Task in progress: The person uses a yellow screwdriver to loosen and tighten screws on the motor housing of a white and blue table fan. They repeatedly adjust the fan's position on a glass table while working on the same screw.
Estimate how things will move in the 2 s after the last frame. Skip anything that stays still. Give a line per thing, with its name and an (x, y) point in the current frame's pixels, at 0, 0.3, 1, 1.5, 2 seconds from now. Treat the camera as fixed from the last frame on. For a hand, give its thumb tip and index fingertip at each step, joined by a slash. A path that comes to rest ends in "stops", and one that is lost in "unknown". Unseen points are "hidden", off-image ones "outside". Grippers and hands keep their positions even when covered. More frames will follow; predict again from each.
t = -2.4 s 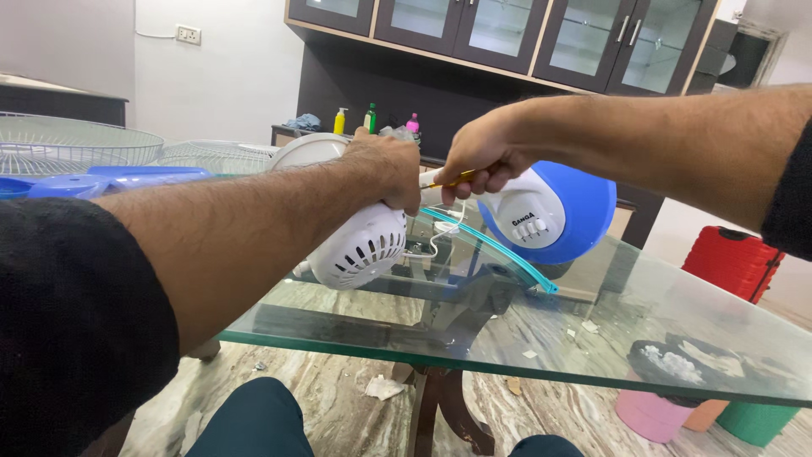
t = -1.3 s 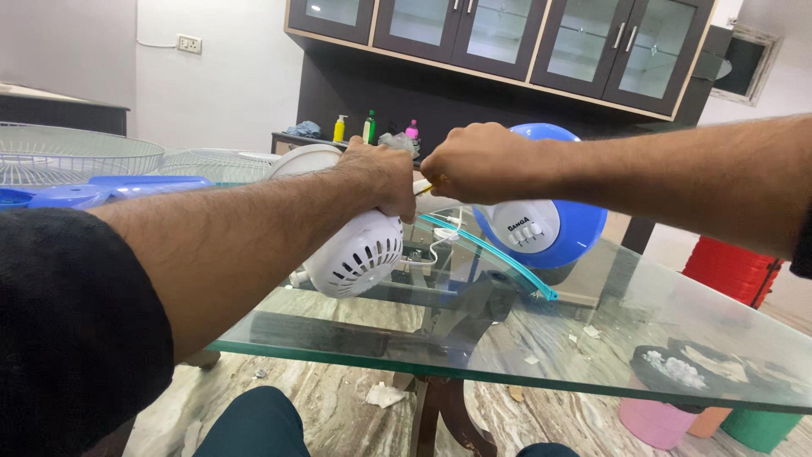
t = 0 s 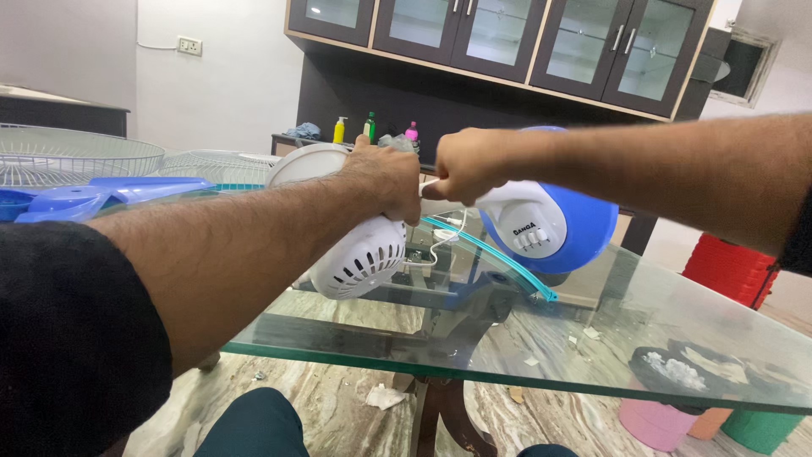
white and blue table fan: (464, 196) (466, 198) (468, 197) (462, 199) (476, 211)
left hand: (405, 226)/(396, 205) (405, 225)/(396, 204) (408, 229)/(389, 207) (403, 230)/(379, 216) (409, 237)/(392, 224)
right hand: (431, 195)/(464, 201) (433, 196)/(453, 194) (430, 191)/(451, 203) (422, 197)/(430, 193) (430, 178)/(427, 183)

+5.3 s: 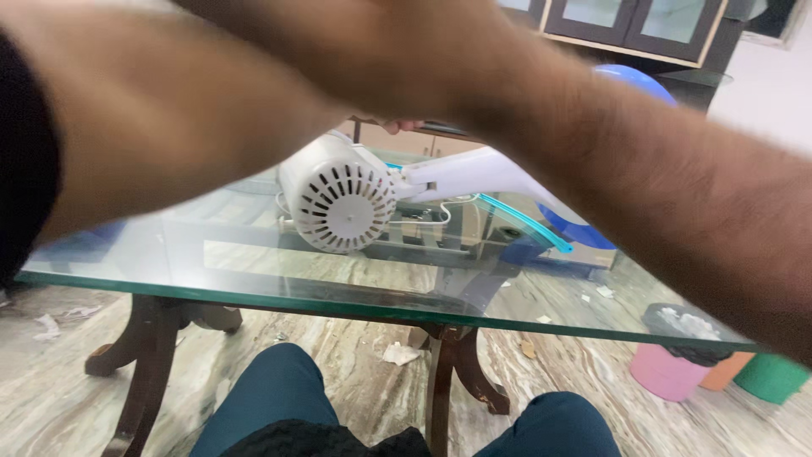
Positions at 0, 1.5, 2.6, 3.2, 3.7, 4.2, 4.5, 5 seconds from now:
white and blue table fan: (469, 173) (476, 144) (491, 165) (494, 168) (491, 169) stops
yellow screwdriver: hidden (424, 102) (431, 109) (426, 118) (415, 124) (413, 123) (419, 115) (419, 111)
left hand: (425, 84)/(424, 109) (371, 182)/(377, 169) (403, 199)/(390, 181) (408, 167)/(412, 161) (434, 66)/(432, 72) (439, 76)/(409, 77) (433, 61)/(432, 70) (439, 61)/(430, 69)
right hand: (341, 40)/(356, 3) (431, 79)/(436, 77) (436, 95)/(442, 73) (428, 102)/(434, 82) (416, 108)/(409, 127) (407, 112)/(407, 131) (415, 110)/(409, 125) (408, 112)/(404, 134)

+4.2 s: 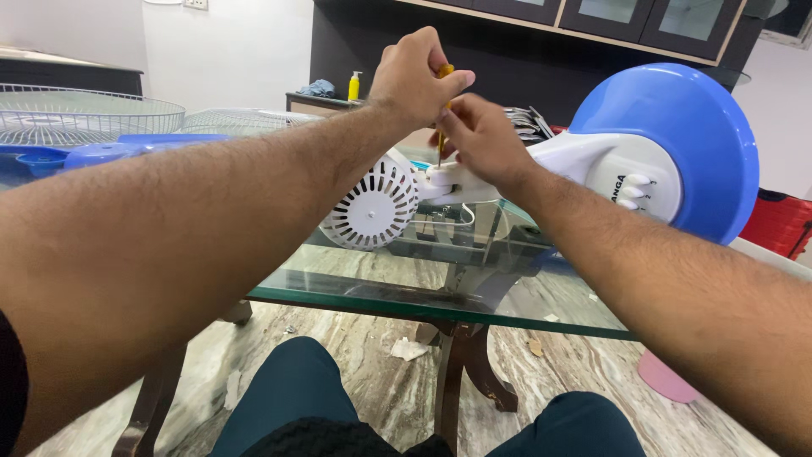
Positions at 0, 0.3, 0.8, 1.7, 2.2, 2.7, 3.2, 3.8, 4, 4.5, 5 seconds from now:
left hand: (471, 75)/(440, 76) (466, 60)/(463, 69) (472, 60)/(461, 68) (467, 60)/(446, 78) (466, 65)/(455, 75) (467, 66)/(452, 76) (464, 71)/(435, 78) (463, 68)/(442, 72) (470, 70)/(453, 70) (471, 71)/(469, 76) (456, 73)/(433, 67)
right hand: (438, 111)/(436, 131) (446, 110)/(438, 125) (439, 112)/(432, 134) (429, 121)/(426, 128) (432, 118)/(430, 139) (437, 117)/(438, 130) (459, 177)/(451, 209) (448, 160)/(443, 181) stops

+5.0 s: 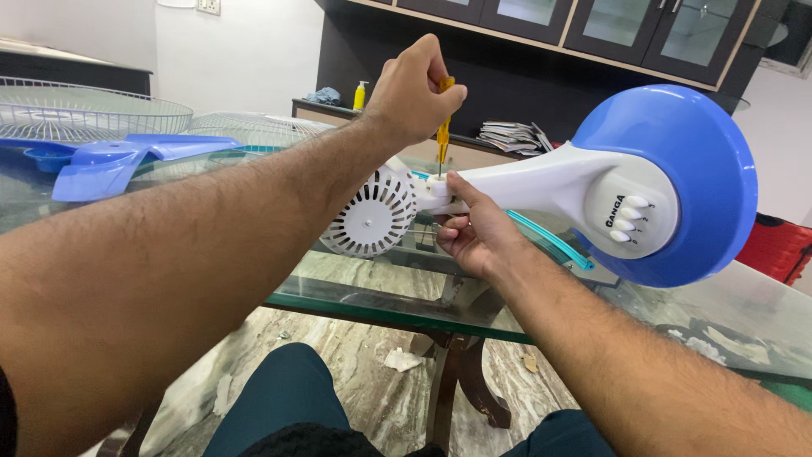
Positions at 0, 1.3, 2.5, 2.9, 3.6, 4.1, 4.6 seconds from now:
left hand: (463, 87)/(442, 80) (473, 87)/(467, 87) (476, 85)/(477, 83) (470, 81)/(482, 80) (477, 93)/(460, 86) (474, 75)/(483, 85) (469, 80)/(443, 87)

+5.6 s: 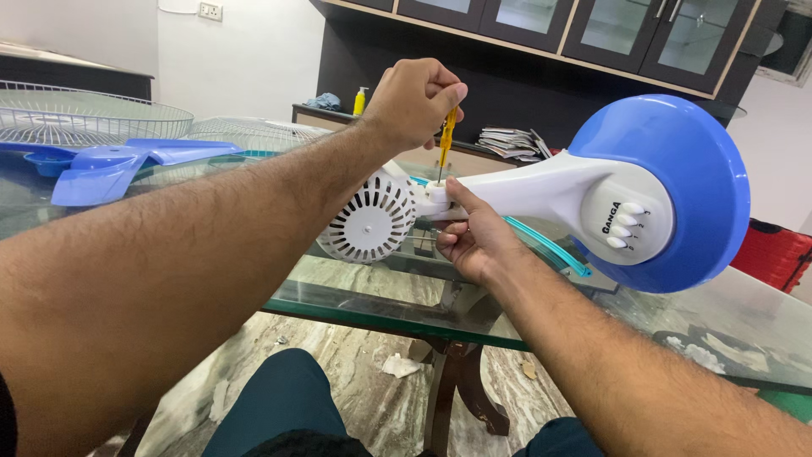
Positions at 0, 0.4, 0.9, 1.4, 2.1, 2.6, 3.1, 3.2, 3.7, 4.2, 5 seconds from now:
left hand: (462, 86)/(455, 93) (476, 95)/(446, 96) (474, 94)/(457, 97) (466, 85)/(464, 89) (479, 92)/(464, 94) (470, 93)/(475, 91) (466, 99)/(442, 91) (471, 99)/(445, 88) (464, 91)/(465, 105) (473, 89)/(469, 100) (448, 86)/(460, 88)

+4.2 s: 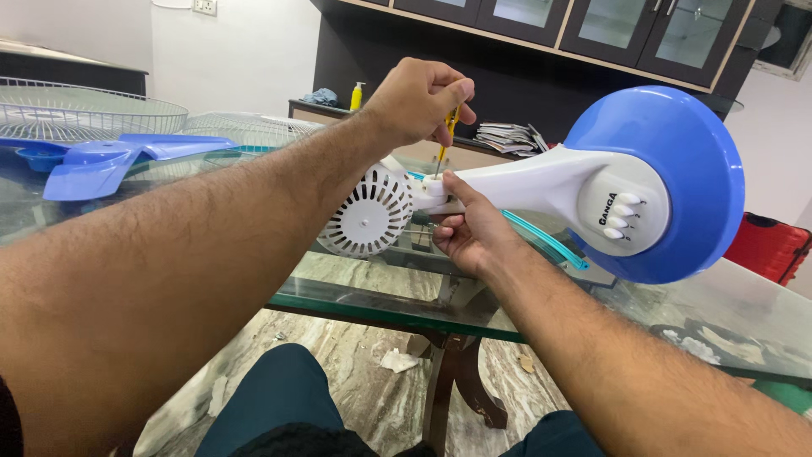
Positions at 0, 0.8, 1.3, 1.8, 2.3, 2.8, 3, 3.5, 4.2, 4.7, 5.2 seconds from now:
left hand: (469, 83)/(465, 95) (443, 80)/(456, 82) (452, 91)/(432, 91) (462, 89)/(454, 92) (461, 94)/(461, 90) (466, 103)/(454, 78) (465, 91)/(467, 87) (461, 86)/(451, 90) (469, 87)/(451, 84) (458, 82)/(459, 83) (461, 84)/(449, 92)

